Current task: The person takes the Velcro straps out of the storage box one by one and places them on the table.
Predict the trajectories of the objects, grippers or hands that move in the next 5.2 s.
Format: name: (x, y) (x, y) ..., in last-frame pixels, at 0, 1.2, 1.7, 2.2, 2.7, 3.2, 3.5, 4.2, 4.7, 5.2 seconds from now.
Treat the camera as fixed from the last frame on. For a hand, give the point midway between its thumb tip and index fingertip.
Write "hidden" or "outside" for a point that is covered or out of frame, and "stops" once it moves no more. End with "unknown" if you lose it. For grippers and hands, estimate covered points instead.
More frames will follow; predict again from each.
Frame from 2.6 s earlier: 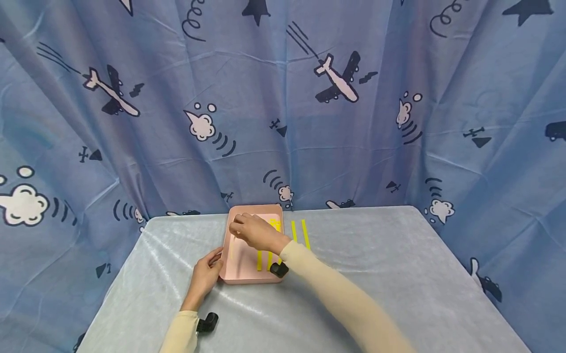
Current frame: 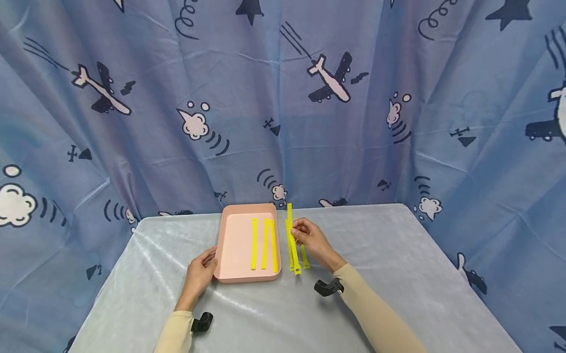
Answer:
yellow Velcro strap: (292, 238) (314, 238) stops
right hand: (301, 228) (323, 228) (323, 228) (323, 229) (325, 229) (320, 229) (316, 231) (305, 228) (295, 224) (284, 225)

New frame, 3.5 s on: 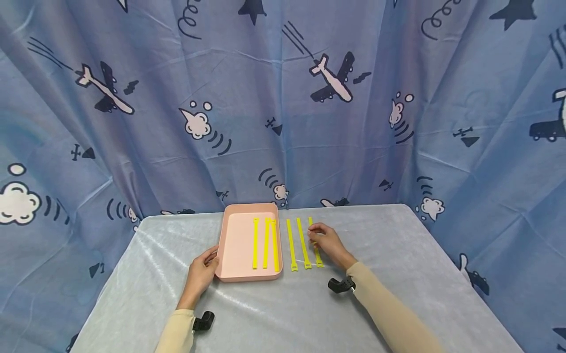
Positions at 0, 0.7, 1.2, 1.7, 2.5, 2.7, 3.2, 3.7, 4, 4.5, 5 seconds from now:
right hand: (317, 231) (307, 228) (297, 224) (286, 224) (275, 224) (270, 225) (262, 231) (257, 239) (260, 244) stops

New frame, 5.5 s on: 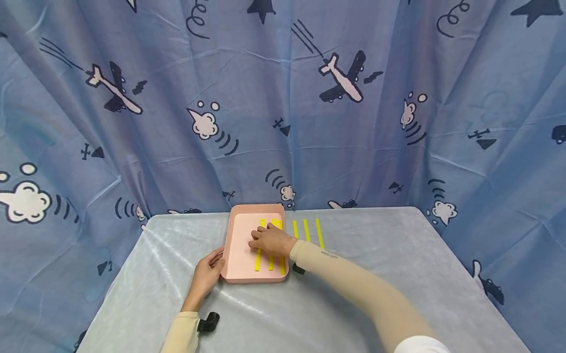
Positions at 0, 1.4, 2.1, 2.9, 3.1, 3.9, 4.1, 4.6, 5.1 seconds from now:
yellow Velcro strap: (260, 245) (257, 248) (258, 249) (253, 243) (252, 240) (267, 223) (274, 221) (285, 228) (301, 224)
right hand: (265, 247) (264, 251) (264, 252) (263, 238) (264, 236) (276, 223) (282, 221) (298, 213) (313, 214)

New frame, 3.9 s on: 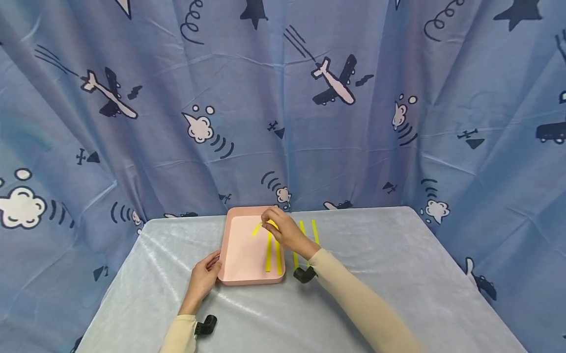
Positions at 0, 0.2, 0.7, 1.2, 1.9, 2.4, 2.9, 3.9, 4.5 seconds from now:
yellow Velcro strap: (263, 225) (269, 223) (281, 229) (297, 225) (312, 232) (323, 234) (327, 237) (329, 240) (329, 242)
right hand: (272, 224) (277, 222) (293, 214) (308, 215) (322, 222) (332, 223) (337, 225) (340, 232) (340, 230)

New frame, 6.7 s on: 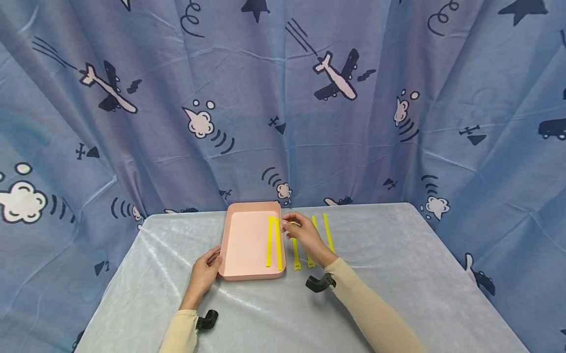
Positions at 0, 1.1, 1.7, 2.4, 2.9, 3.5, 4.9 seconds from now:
right hand: (292, 219) (268, 232) (269, 240) (271, 245) (274, 248) (273, 246) (270, 243)

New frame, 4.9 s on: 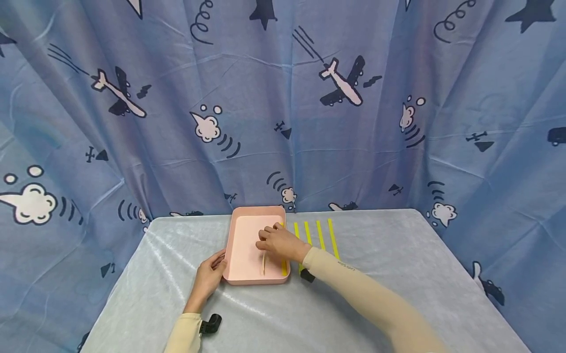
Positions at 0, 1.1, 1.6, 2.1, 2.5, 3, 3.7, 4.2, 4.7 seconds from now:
yellow Velcro strap: (265, 249) (274, 239) (282, 233) (295, 226) (303, 240) (309, 237) (321, 239) (333, 239) (343, 241)
right hand: (274, 247) (285, 236) (292, 231) (304, 225) (311, 222) (318, 222) (331, 224) (343, 223) (353, 226)

